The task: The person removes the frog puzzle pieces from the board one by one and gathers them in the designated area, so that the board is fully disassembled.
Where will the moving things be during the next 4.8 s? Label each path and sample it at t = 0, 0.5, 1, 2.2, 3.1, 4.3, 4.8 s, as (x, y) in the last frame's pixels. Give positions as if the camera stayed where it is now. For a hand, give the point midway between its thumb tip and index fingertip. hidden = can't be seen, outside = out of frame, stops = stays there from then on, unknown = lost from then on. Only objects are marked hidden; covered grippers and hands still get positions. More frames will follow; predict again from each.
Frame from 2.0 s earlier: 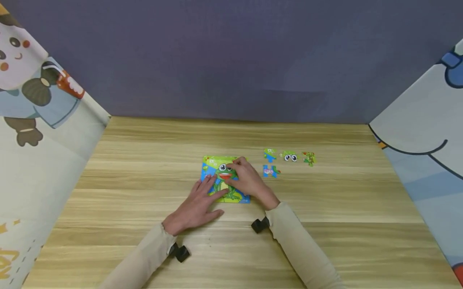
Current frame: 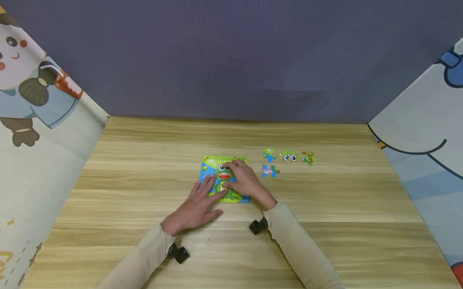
frog mouth puzzle piece: (224, 177) (224, 177) (224, 177) (224, 176) (233, 171) (294, 172) (293, 172)
right hand: (223, 176) (223, 176) (223, 176) (223, 175) (236, 163) (298, 162) (297, 162)

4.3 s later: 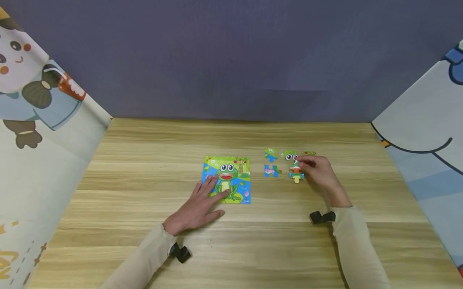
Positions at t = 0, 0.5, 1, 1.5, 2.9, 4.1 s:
blue and green side puzzle piece: (243, 179) (243, 179) (243, 179) (243, 179) (245, 178) (274, 171)
right hand: (300, 162) (300, 162) (300, 161) (268, 160) (241, 178) (279, 163)

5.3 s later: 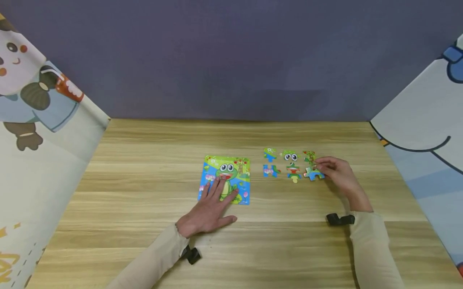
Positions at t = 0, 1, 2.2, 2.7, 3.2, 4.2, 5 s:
corner puzzle piece with lotus bud and frog foot: (202, 193) (202, 193) (202, 193) (202, 193) (205, 192) (205, 191) (217, 190)
right hand: (321, 165) (321, 165) (243, 166) (214, 184) (212, 187) (211, 186) (222, 176)

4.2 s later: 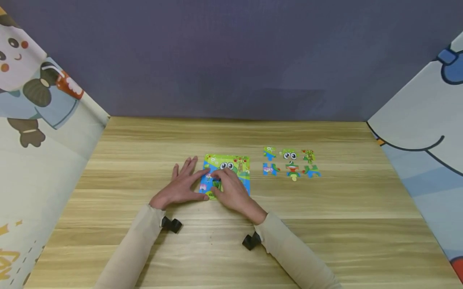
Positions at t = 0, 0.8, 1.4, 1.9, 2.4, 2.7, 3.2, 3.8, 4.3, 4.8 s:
corner puzzle piece with lotus bud and frog foot: (207, 188) (218, 187) (248, 184) (262, 187) (272, 190) stops
right hand: (212, 184) (223, 174) (253, 177) (269, 180) (278, 184) (278, 184) (278, 182) (251, 177) (227, 183) (224, 189)

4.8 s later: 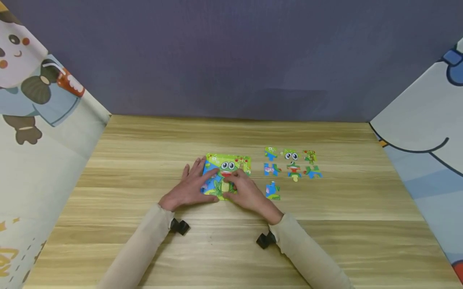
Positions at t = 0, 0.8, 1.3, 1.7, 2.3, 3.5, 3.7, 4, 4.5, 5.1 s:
frog belly puzzle piece: (224, 190) (225, 190) (225, 190) (227, 189) (252, 181) (298, 193) (297, 193) (297, 193) (298, 193) (301, 194)
right hand: (224, 189) (224, 191) (225, 188) (228, 184) (255, 176) (302, 189) stops

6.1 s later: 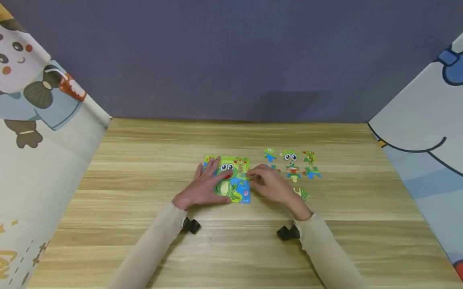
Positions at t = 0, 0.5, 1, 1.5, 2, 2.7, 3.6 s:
corner puzzle piece with pond and lily pad: (242, 194) (241, 193) (241, 191) (242, 191) (242, 191) (252, 186) hidden
right hand: (250, 181) (239, 188) (239, 187) (238, 189) (241, 185) (257, 179) unknown

